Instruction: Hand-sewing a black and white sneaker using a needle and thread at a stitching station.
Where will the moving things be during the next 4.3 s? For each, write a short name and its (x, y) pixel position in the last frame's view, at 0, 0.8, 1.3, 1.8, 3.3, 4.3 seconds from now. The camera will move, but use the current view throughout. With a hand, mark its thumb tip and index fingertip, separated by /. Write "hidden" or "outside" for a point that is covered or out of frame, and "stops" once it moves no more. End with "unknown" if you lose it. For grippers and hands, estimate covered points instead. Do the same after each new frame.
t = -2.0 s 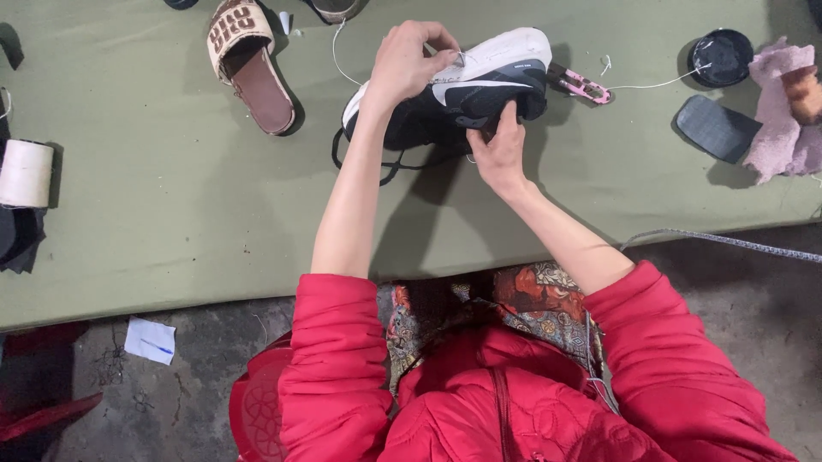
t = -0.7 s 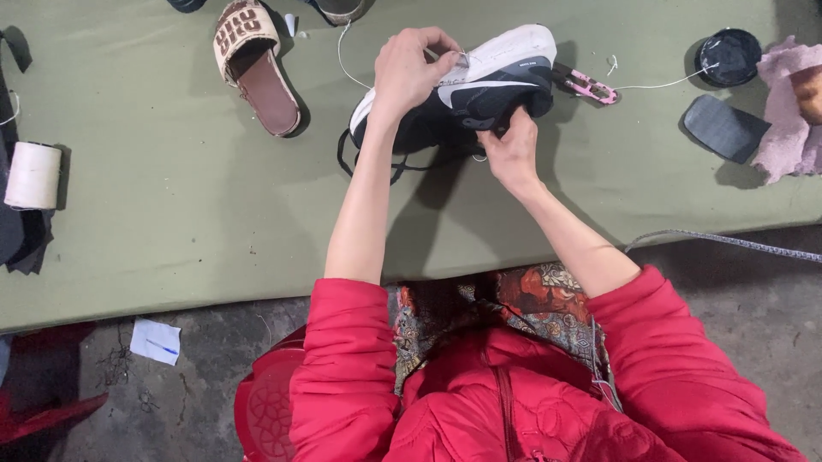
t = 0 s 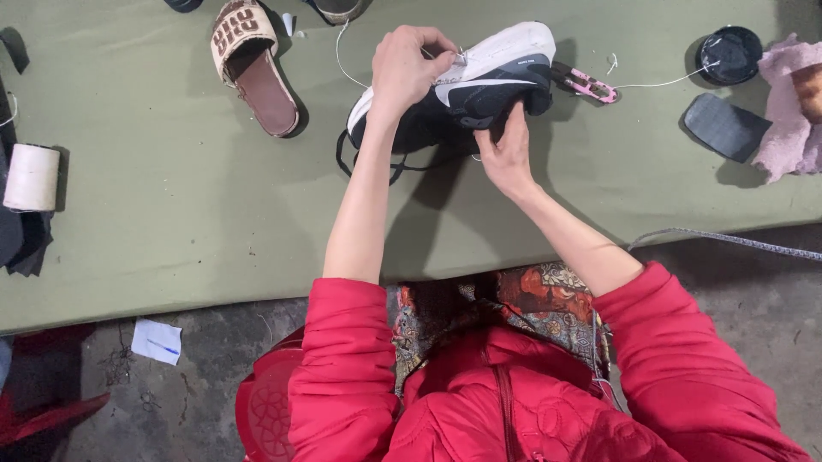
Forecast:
left hand: (451, 58)/(455, 61) (451, 50)/(454, 56) (455, 46)/(457, 55) (455, 45)/(457, 52) (445, 42)/(453, 42) (444, 45)/(453, 45)
right hand: (481, 122)/(504, 91) (481, 122)/(501, 91) (486, 130)/(501, 118) (492, 130)/(505, 122) (488, 132)/(482, 127) (484, 127)/(494, 103)

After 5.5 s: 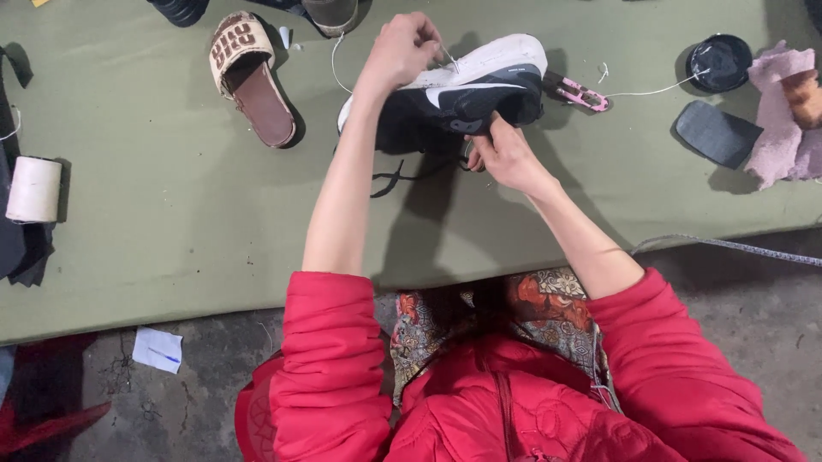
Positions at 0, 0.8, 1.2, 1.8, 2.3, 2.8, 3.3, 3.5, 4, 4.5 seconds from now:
white sewing thread: (447, 53) (412, 50) (392, 48) (374, 39) (454, 64) stops
right hand: (476, 132)/(474, 139) (476, 140)/(471, 144) (480, 140)/(474, 141) (487, 143)/(478, 129) (477, 135)/(475, 139) (478, 140)/(476, 142) (479, 145)/(480, 155) (479, 143)/(480, 148) (478, 143)/(480, 156) (476, 131)/(467, 151)

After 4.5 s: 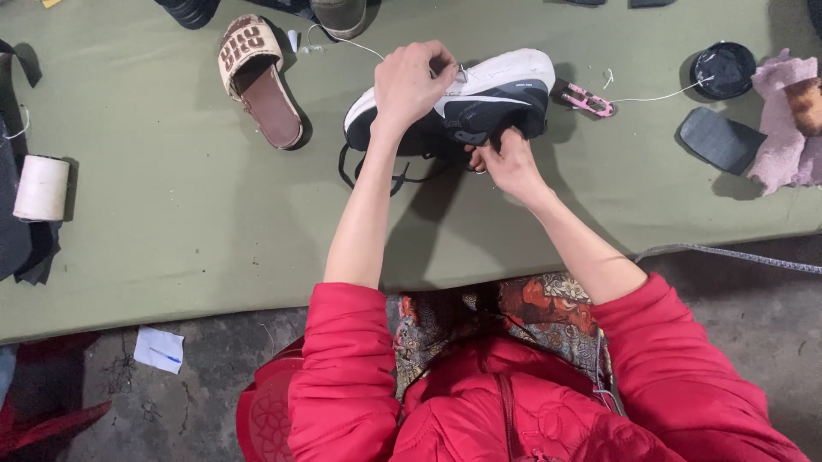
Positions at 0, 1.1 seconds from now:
left hand: (450, 68)/(450, 75) (437, 60)/(452, 48)

